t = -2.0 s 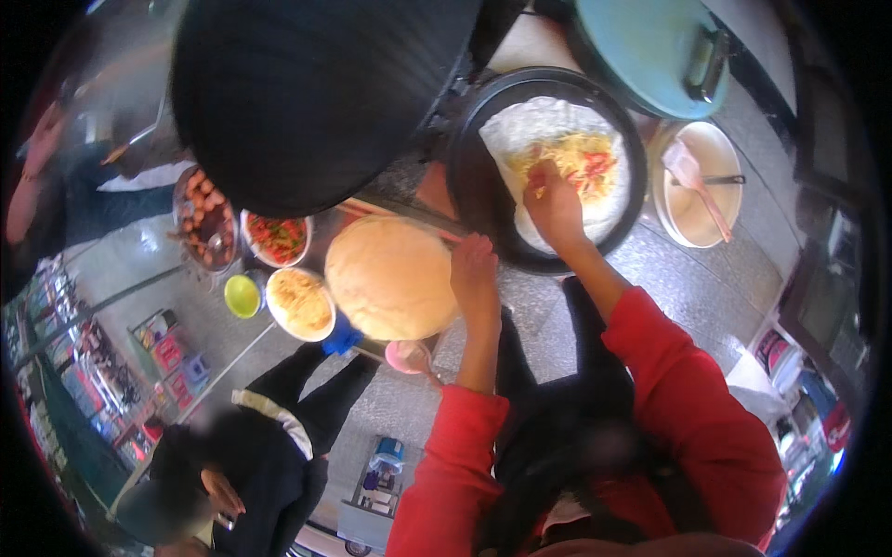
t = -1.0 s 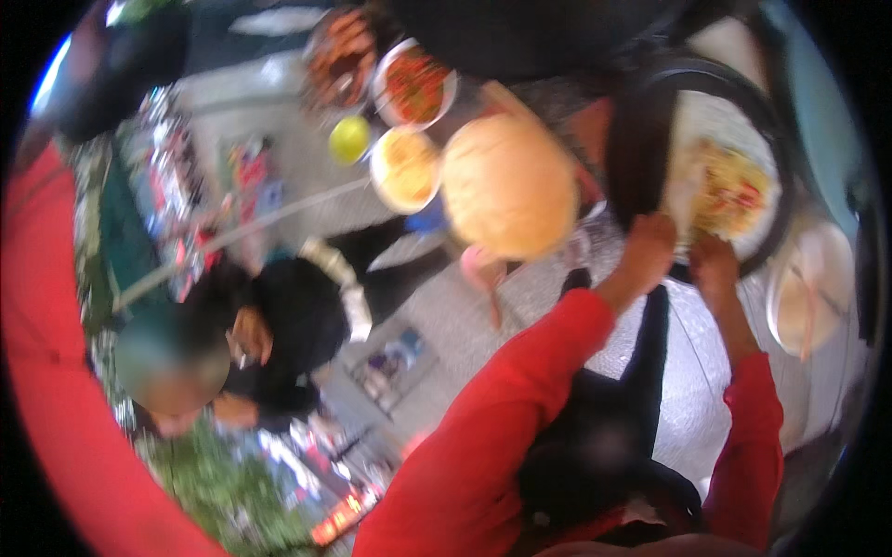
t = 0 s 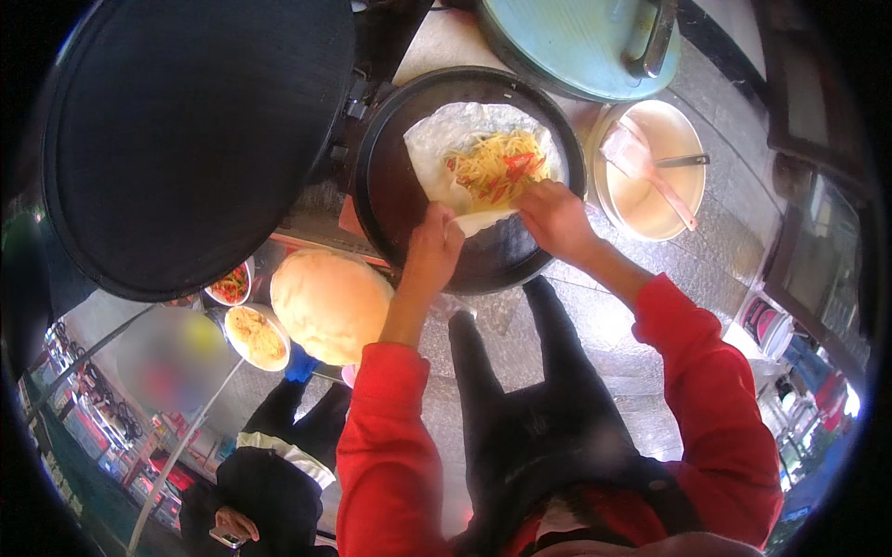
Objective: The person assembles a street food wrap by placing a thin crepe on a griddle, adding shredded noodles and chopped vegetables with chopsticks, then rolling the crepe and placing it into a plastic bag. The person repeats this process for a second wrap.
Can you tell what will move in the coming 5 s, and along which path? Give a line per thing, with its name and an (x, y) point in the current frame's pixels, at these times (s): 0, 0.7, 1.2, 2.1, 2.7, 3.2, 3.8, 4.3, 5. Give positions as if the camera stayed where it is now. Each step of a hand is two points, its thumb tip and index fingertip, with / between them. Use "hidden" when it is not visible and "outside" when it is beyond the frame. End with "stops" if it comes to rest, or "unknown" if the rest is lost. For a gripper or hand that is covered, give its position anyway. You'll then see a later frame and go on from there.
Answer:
filled crepe wrap: (484, 166) (457, 158) (470, 157) (450, 141) (459, 145) stops
left hand: (453, 224)/(449, 213) (411, 176)/(406, 161) (452, 206)/(442, 173) (413, 170)/(386, 143) (592, 356)/(586, 339) (824, 156)/(813, 150) unknown
right hand: (525, 216)/(519, 205) (512, 162)/(500, 146) (516, 180)/(495, 153) (488, 112)/(475, 96) (748, 270)/(738, 274) unknown

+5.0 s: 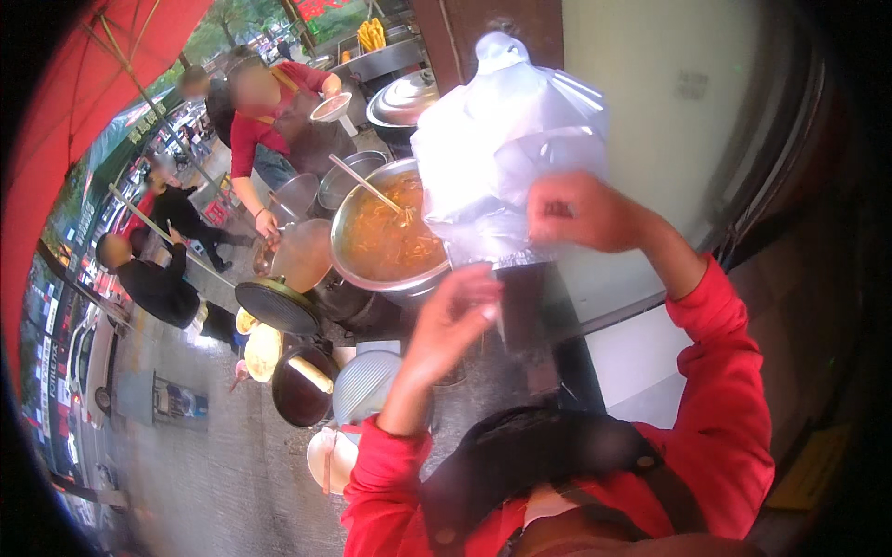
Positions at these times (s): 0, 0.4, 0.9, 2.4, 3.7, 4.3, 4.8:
clear plastic bag: (537, 188) (479, 238) (365, 436) (197, 489) (182, 363) (192, 351) (217, 353)
left hand: (494, 308)/(489, 274) (473, 274)/(478, 251) (326, 452)/(336, 439) (189, 499)/(186, 496) (186, 366)/(188, 365) (186, 330)/(192, 331) (222, 358)/(226, 355)
right hand: (538, 235)/(547, 230) (496, 332)/(500, 320) (350, 375)/(366, 370) (201, 475)/(205, 479) (200, 375)/(202, 368) (205, 354)/(206, 356) (224, 348)/(224, 356)

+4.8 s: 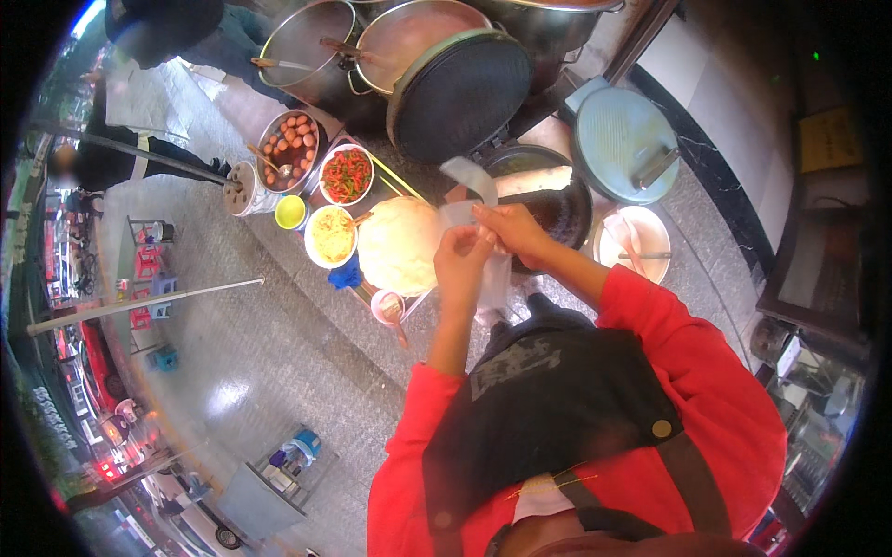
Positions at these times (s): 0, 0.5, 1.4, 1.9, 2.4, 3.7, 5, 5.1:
filled crepe wrap: (532, 181) (532, 181) (532, 181) (532, 181) (532, 181) (508, 190) (271, 80) (270, 71)
clear plastic bag: (477, 230) (511, 213) (531, 227) (519, 213) (541, 210) (508, 192) (252, 74) (253, 69)
left hand: (485, 235)/(477, 229) (484, 209)/(490, 206) (508, 201)/(483, 161) (452, 222)/(443, 216) (498, 230)/(506, 226) (460, 209)/(466, 206) (194, 81)/(198, 67) (192, 67)/(195, 56)
right hand: (476, 210)/(479, 231) (513, 200)/(509, 204) (514, 167)/(520, 172) (588, 192)/(579, 179) (596, 178)/(588, 167) (552, 180)/(542, 177) (265, 45)/(262, 44) (242, 46)/(244, 45)

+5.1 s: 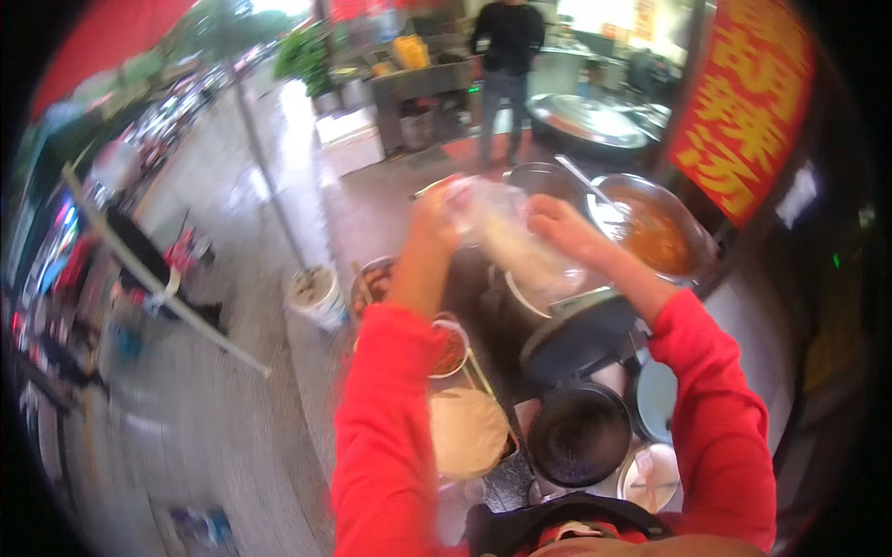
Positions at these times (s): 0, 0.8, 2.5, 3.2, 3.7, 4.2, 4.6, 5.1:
filled crepe wrap: (523, 253) (537, 153) hidden hidden hidden hidden hidden hidden
clear plastic bag: (510, 240) (521, 140) hidden hidden hidden hidden hidden hidden
thin round crepe: (464, 433) (464, 433) (464, 433) (464, 433) (452, 439) (534, 435) (602, 452) (599, 416)
left hand: (452, 185)/(457, 176) (329, 467)/(326, 459) (376, 543)/(373, 535) (421, 475)/(417, 470) (423, 451)/(418, 449) (519, 446)/(542, 443) (572, 473)/(572, 466) (570, 436)/(571, 428)
right hand: (529, 220)/(521, 218) (539, 132)/(535, 128) unknown

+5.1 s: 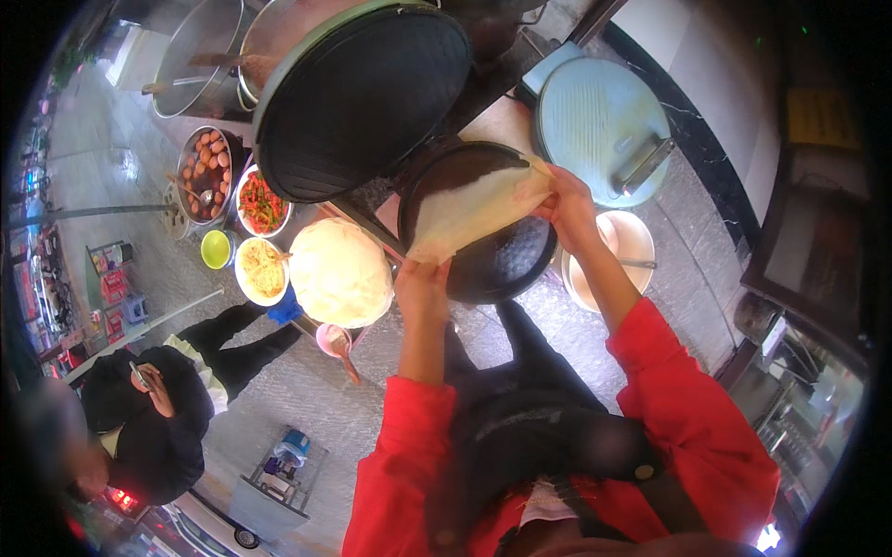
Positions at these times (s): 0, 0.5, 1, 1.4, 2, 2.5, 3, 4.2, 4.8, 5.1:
white bowl of shredded noodles: (262, 270) (262, 270) (262, 270) (262, 270) (261, 269) (309, 306) (442, 252) (436, 250) (433, 256) (415, 264)
wooden chopsticks: (283, 256) (283, 256) (283, 256) (283, 256) (283, 256) (372, 312) (486, 288) (522, 231) (511, 244) (515, 232)
portion of shredded noodles: hidden hidden hidden hidden (272, 262) (331, 297) (449, 250) (486, 212) stops
left hand: (435, 260)/(435, 243) (465, 297)/(460, 290) (511, 277)/(509, 251) (391, 278)/(380, 267) (290, 290)/(289, 284) (340, 343)/(332, 329) (430, 299)/(413, 274) (420, 300)/(398, 281) (418, 306)/(398, 288) (403, 316)/(382, 295)
right hand: (553, 182)/(536, 169) (541, 256)/(539, 239) (552, 209)/(551, 201) (542, 211)/(541, 207) (376, 299)/(372, 285) (356, 318)/(353, 312) (481, 293)/(469, 283) (533, 249)/(526, 236) (526, 248)/(519, 242) (523, 238)/(519, 232)

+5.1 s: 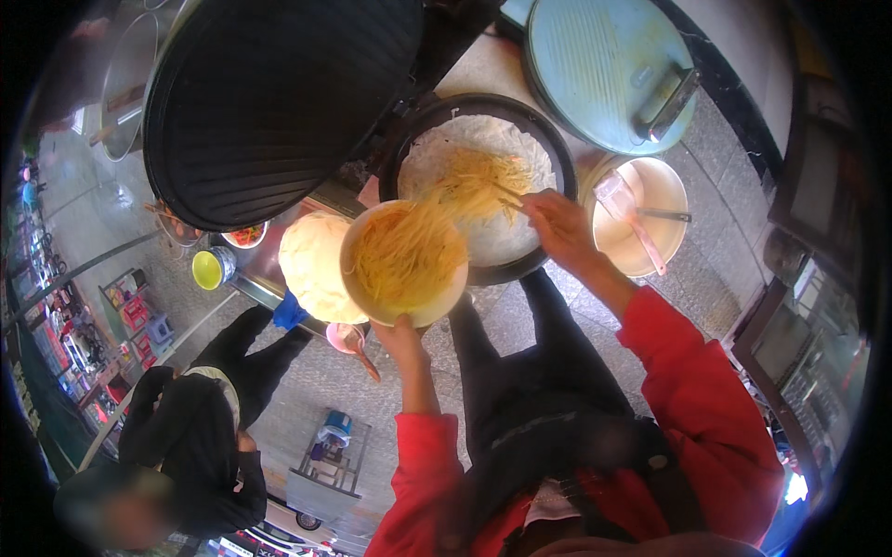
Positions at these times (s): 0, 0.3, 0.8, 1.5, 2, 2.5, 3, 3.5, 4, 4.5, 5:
white bowl of shredded noodles: (404, 263) (396, 280) (411, 274) (400, 283) (415, 269) (403, 279) (423, 270) (427, 273) (417, 276) (434, 263) (419, 272)
wooden chopsticks: (521, 202) (486, 221) (575, 175) (497, 200) (483, 218) (565, 170) (533, 192) (572, 171) (547, 225) (495, 217) (546, 223)
left hand: (406, 316)/(380, 294) (401, 333)/(373, 312) (414, 328)/(392, 306) (410, 333)/(389, 313) (420, 322)/(402, 301) (411, 332)/(388, 312) (426, 325)/(408, 304) (428, 328)/(411, 304) (422, 327)/(402, 304) (431, 315)/(413, 290) (422, 323)/(408, 300)
right hand: (532, 212)/(526, 205) (499, 225)/(493, 220) (593, 161)/(582, 163) (501, 205)/(493, 200) (496, 219)/(492, 215) (580, 157)/(569, 159) (560, 171)/(553, 176) (585, 187)/(582, 176) (559, 241)/(556, 234) (506, 214)/(498, 214) (565, 215)/(555, 215)

